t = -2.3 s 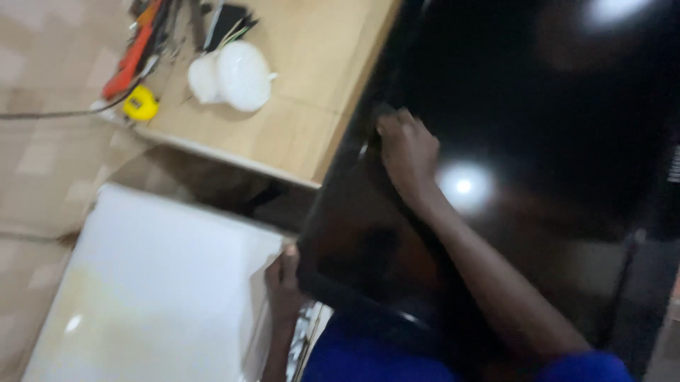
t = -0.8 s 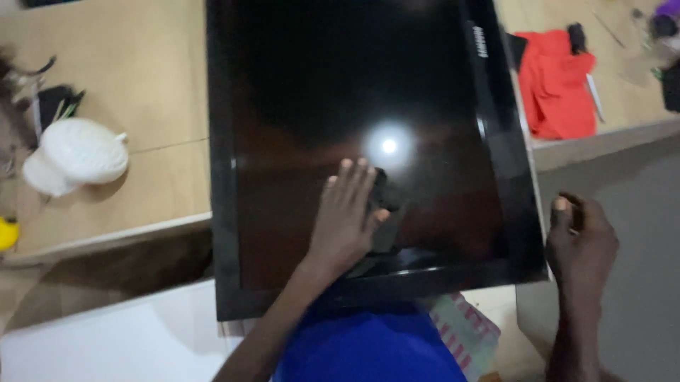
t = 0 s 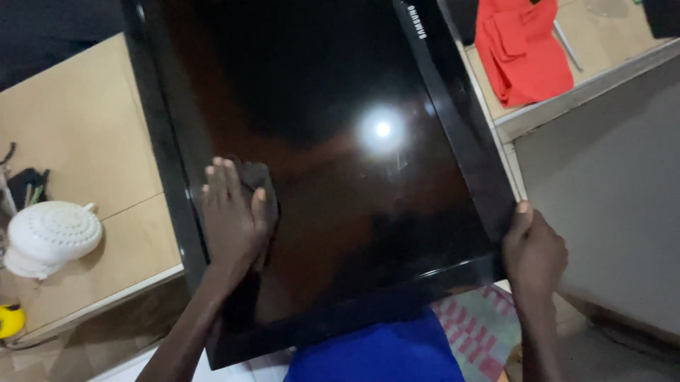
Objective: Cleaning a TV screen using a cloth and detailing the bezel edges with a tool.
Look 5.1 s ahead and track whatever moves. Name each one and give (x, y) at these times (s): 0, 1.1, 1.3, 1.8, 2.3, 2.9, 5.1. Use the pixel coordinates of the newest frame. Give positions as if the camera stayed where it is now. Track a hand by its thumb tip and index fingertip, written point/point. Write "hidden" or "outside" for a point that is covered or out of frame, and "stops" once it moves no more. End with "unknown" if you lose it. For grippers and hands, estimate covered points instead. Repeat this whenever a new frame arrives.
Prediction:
dark grey cleaning cloth: (253, 210) (443, 224) (417, 229) (385, 52) (394, 158) (367, 32) outside
left hand: (261, 194)/(227, 165) (478, 217)/(455, 163) (437, 238)/(420, 187) (394, 19)/outside (392, 133)/(347, 120) (372, 2)/outside outside
right hand: (526, 208)/(518, 231) (517, 214)/(508, 228) (520, 213)/(511, 225) (504, 231)/(496, 221) (547, 71)/(529, 86) (496, 64)/(500, 62) unknown

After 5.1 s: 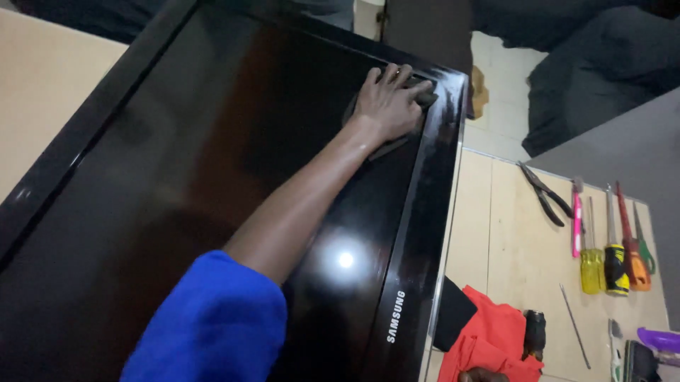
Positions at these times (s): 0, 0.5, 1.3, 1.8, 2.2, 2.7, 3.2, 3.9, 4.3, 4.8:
dark grey cleaning cloth: (391, 112) (377, 108) (330, 129) (325, 164) (328, 147) (352, 128) (345, 123) (344, 118) (343, 116) (343, 112)
thin metal pick tool: (576, 327) (576, 327) (576, 327) (526, 287) (507, 273) (519, 207) (441, 77) (445, 33) (421, 41) (438, 42)
left hand: (417, 106)/(428, 87) (412, 106)/(429, 89) (367, 125)/(380, 94) (349, 158)/(356, 131) (380, 127)/(380, 107) (405, 114)/(404, 86) (396, 105)/(403, 81) (399, 100)/(400, 79) (398, 101)/(397, 79) (401, 94)/(398, 74)

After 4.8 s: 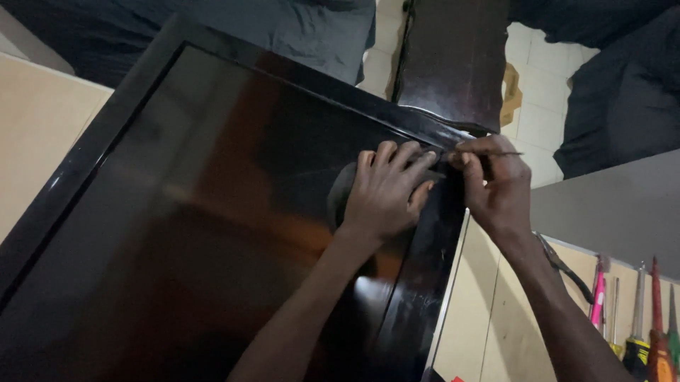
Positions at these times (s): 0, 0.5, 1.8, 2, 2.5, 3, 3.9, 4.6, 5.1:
dark grey cleaning cloth: (368, 191) (373, 191) (375, 190) (375, 190) (374, 191) (376, 194) (378, 194) (374, 203) (329, 283)
thin metal pick tool: (484, 154) (545, 143) (468, 156) (465, 158) (462, 130) (461, 140) (487, 141) (479, 154) (420, 256)
left hand: (432, 184)/(431, 160) (428, 181)/(430, 151) (435, 187)/(436, 161) (437, 185)/(437, 157) (439, 187)/(432, 169) (438, 186)/(433, 163) (436, 189)/(438, 164) (431, 208)/(436, 187) (371, 300)/(375, 290)
right hand: (462, 154)/(452, 149) (516, 143)/(517, 136) (461, 162)/(457, 157) (463, 163)/(457, 163) (454, 151)/(451, 142) (452, 156)/(447, 147) (473, 152)/(467, 145) (455, 179)/(454, 177) (405, 273)/(400, 267)

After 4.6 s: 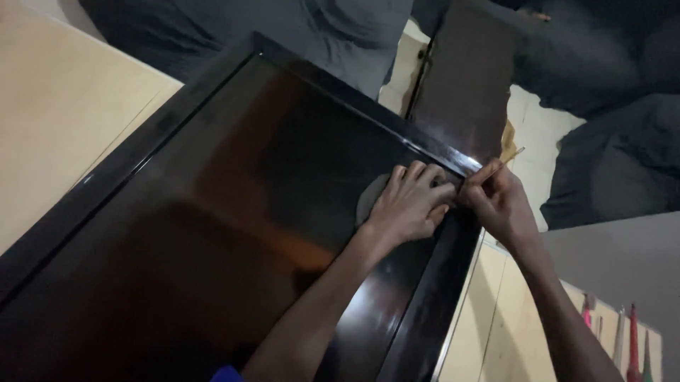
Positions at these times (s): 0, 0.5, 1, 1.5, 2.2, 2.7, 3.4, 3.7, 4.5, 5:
dark grey cleaning cloth: (392, 199) (341, 264) outside outside outside outside outside outside outside outside
thin metal pick tool: (493, 170) (428, 249) outside outside outside outside outside outside outside outside
left hand: (443, 211)/(449, 194) (378, 285)/(382, 276) outside outside outside outside outside outside outside outside
right hand: (469, 188)/(467, 187) (412, 266)/(407, 260) outside outside outside outside outside outside outside outside

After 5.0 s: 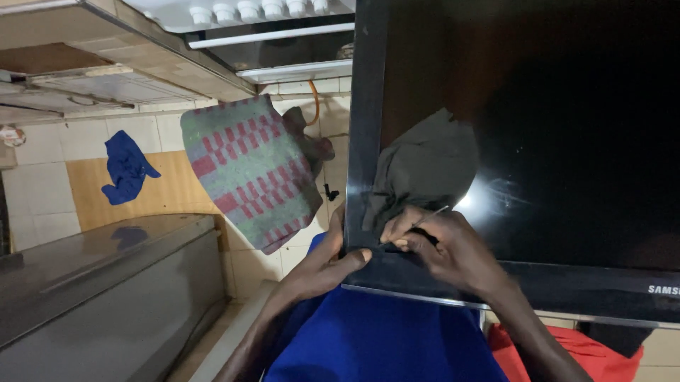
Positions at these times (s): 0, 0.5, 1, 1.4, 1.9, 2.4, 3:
dark grey cleaning cloth: (423, 174) (426, 141) (449, 20) (433, 20) outside outside outside
thin metal pick tool: (416, 224) (403, 200) (432, 35) (422, 69) outside outside outside
left hand: (370, 249)/(351, 192) (366, 244)/(346, 189) (357, 245)/(350, 191) (364, 222)/(347, 182) stops
right hand: (397, 238)/(391, 240) (397, 202)/(397, 205) (407, 60)/(410, 55) (401, 82)/(398, 79) outside outside outside

